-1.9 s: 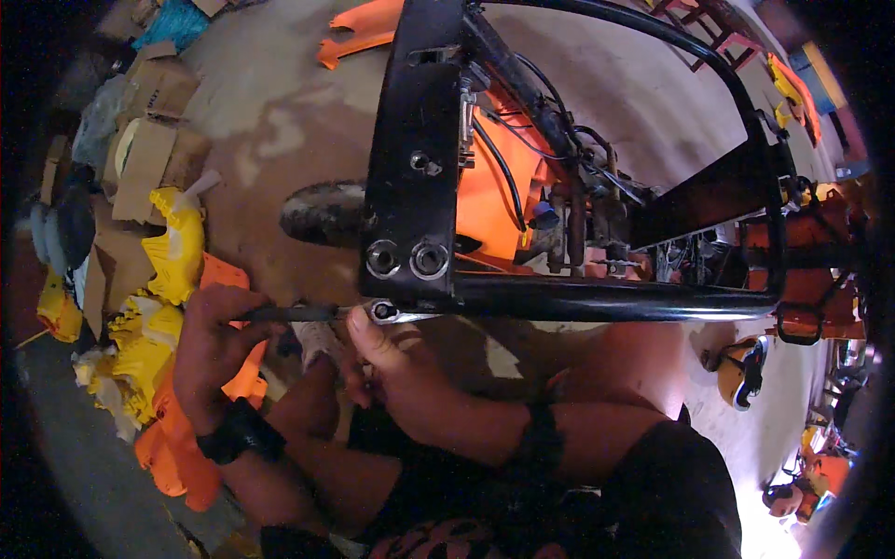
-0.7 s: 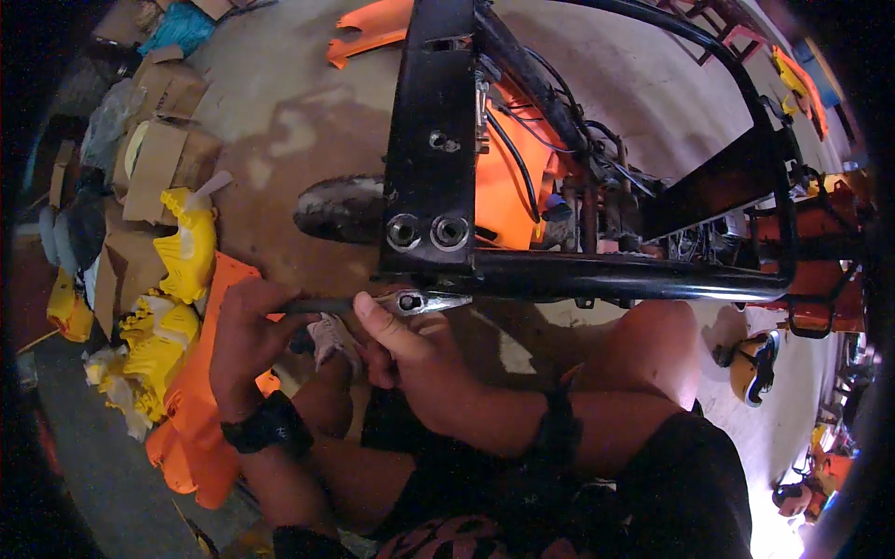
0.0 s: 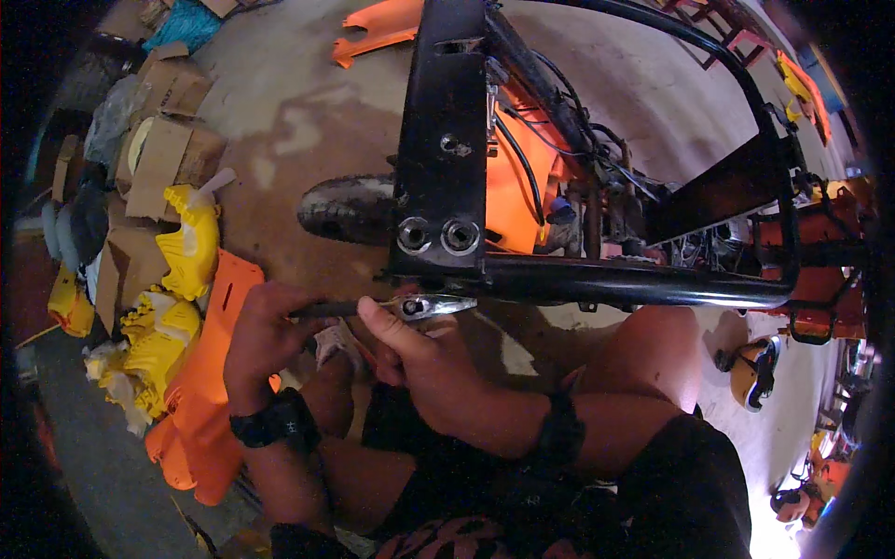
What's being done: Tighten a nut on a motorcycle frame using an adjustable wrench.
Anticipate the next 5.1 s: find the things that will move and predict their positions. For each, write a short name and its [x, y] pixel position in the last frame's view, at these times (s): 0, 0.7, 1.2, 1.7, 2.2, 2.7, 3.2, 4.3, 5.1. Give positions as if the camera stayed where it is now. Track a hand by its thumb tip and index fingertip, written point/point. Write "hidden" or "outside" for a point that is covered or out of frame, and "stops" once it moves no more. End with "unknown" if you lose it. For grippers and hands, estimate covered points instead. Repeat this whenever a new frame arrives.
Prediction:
metal wrench pliers with dark handles: [380, 307] [384, 314] [382, 326] [377, 308] [381, 312] [386, 303] [398, 309] [395, 306] [406, 298]
left hand: [326, 324]/[324, 299] [309, 338]/[305, 310] [308, 356]/[306, 337] [320, 327]/[315, 301] [311, 340]/[301, 314] [323, 325]/[316, 298] [324, 336]/[317, 310] [319, 337]/[314, 306] [334, 330]/[325, 312]
right hand: [375, 303]/[374, 323] [374, 311]/[388, 298] [369, 322]/[381, 344] [371, 312]/[377, 317] [376, 313]/[381, 300] [380, 312]/[387, 301] [391, 312]/[387, 328] [401, 332]/[413, 321] [485, 296]/[469, 301]

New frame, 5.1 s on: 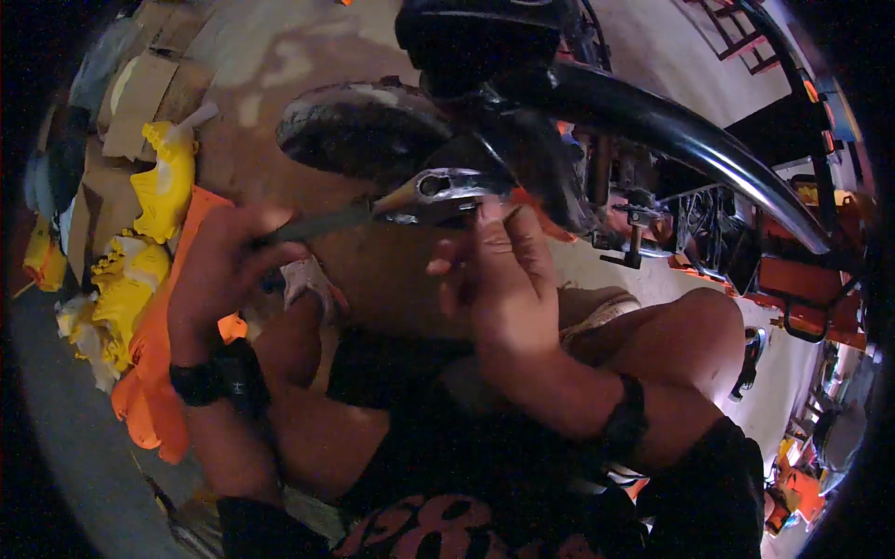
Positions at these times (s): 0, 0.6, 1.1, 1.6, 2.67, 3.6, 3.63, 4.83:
metal wrench pliers with dark handles: [389, 207] [390, 211] [394, 211] [393, 212] [397, 223] [349, 195] [348, 191] [338, 178]
left hand: [297, 249]/[289, 227] [310, 258]/[306, 242] [316, 256]/[315, 235] [317, 253]/[319, 228] [335, 266]/[338, 240] [324, 264]/[331, 246] [321, 263]/[327, 244] [343, 256]/[342, 221]
right hand: [490, 206]/[468, 214] [485, 206]/[457, 219] [486, 210]/[457, 219] [486, 213]/[460, 232] [429, 236]/[437, 254] [385, 230]/[419, 228] [386, 230]/[420, 226] [397, 223]/[437, 224]

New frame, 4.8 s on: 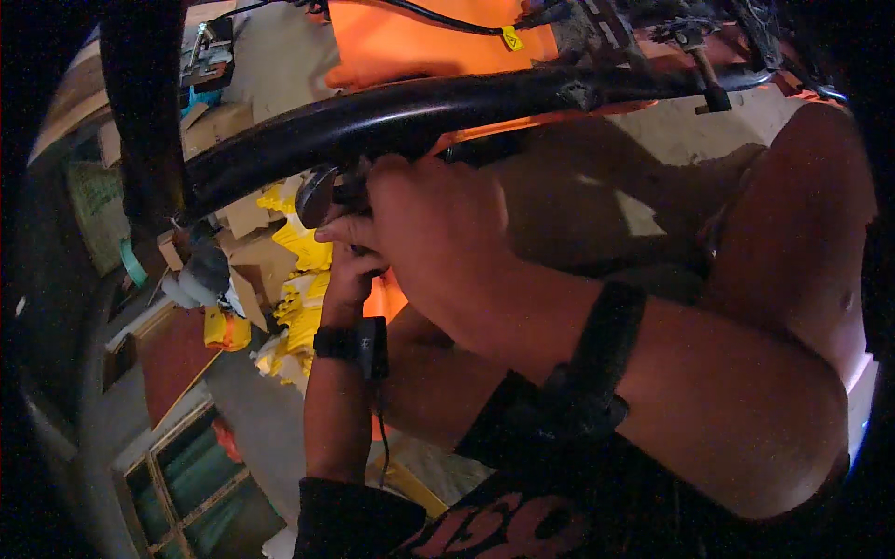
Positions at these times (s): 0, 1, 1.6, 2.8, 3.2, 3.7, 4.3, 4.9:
metal wrench pliers with dark handles: [316, 207] [342, 199] [347, 198] [346, 232] [347, 234] [363, 225] [366, 214] [375, 205]
left hand: [388, 244]/[377, 216] [479, 209]/[464, 184] [489, 202]/[475, 177] [344, 272]/[331, 250] [350, 284]/[341, 257] [370, 270]/[359, 242] [377, 261]/[364, 230] [428, 228]/[420, 198]
right hand: [330, 230]/[388, 199] [405, 205]/[404, 193] [384, 190]/[400, 180] [332, 253]/[379, 248] [323, 262]/[384, 257] [342, 254]/[393, 231] [348, 250]/[383, 227] [375, 230]/[435, 208]

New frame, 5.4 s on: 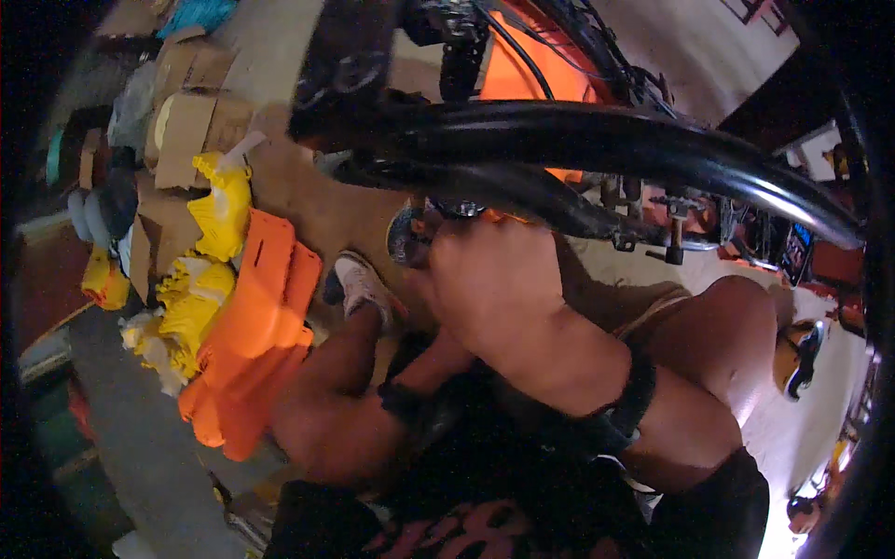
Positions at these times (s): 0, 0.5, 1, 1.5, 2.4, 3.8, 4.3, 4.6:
metal wrench pliers with dark handles: [406, 245] [480, 318] [535, 316] [538, 296] [498, 288] [544, 297] [526, 293] [520, 289]
left hand: [513, 318]/[511, 292] [516, 375]/[507, 356] [555, 451]/[541, 410] [557, 438]/[545, 384] [521, 429]/[527, 412] [550, 450]/[561, 446] [541, 446]/[537, 453] [546, 440]/[537, 449]
right hand: [427, 279]/[458, 252] [432, 356]/[488, 269] [487, 348]/[479, 307] [495, 315]/[495, 274] [453, 305]/[458, 276] [502, 318]/[499, 283] [497, 303]/[496, 271] [488, 301]/[488, 267]

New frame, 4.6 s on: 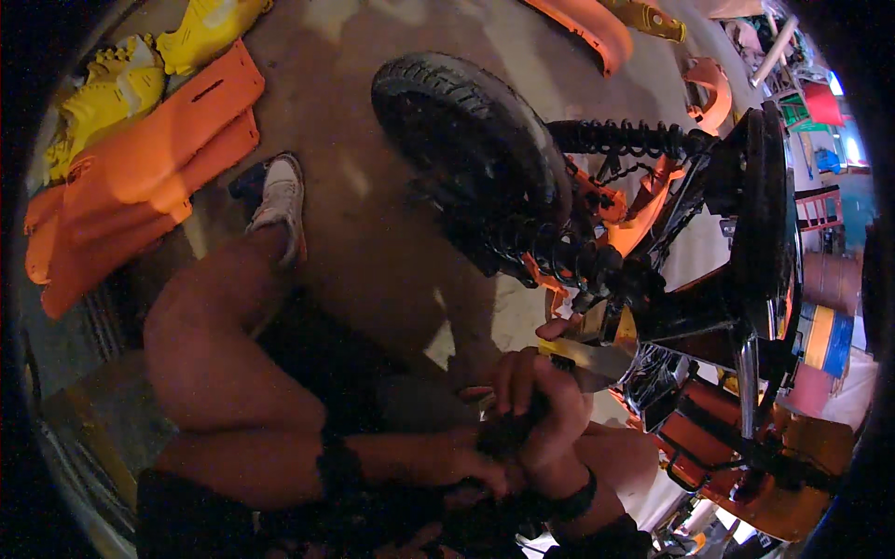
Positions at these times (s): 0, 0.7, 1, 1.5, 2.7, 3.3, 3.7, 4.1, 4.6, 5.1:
metal wrench pliers with dark handles: [564, 361] [559, 345] [553, 337] [550, 338] [554, 339] [537, 337] [533, 336] [531, 334] [536, 333] [539, 338]
left hand: [514, 487]/[497, 492] [487, 452]/[487, 439] [435, 428]/[434, 387] [430, 431]/[425, 397] [474, 441]/[471, 407] [471, 474]/[474, 443] [473, 469]/[475, 437] [473, 467]/[475, 436] [471, 459]/[477, 426] [469, 460]/[474, 416]
right hand: [545, 360]/[544, 325] [534, 336]/[540, 313] [531, 317]/[545, 300] [533, 320]/[544, 302] [534, 336]/[541, 308] [511, 337]/[506, 330] [513, 326]/[509, 316] [511, 330]/[512, 313] [513, 323]/[525, 306] [513, 331]/[524, 308]

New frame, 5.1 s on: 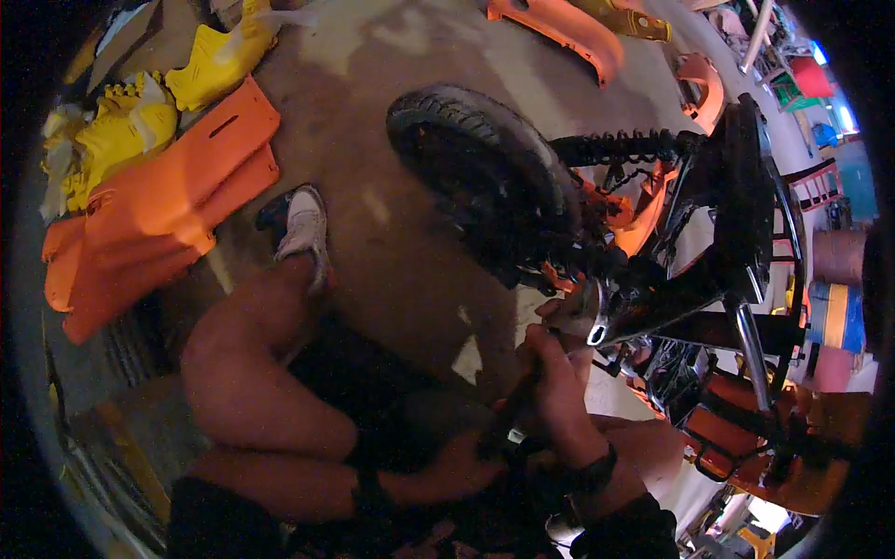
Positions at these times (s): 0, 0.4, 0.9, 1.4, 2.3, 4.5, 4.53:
metal wrench pliers with dark handles: [559, 338] [569, 352] [543, 338] [545, 335] [545, 342] [499, 329] [498, 330]
left hand: [502, 460]/[505, 419] [504, 460]/[508, 408] [498, 457]/[498, 441] [500, 455]/[499, 443] [504, 454]/[505, 433] stops
right hand: [535, 331]/[544, 311] [536, 345]/[539, 330] [523, 336]/[529, 317] [523, 332]/[529, 317] [521, 334]/[529, 319] [494, 321]/[498, 314] [490, 324]/[494, 319]

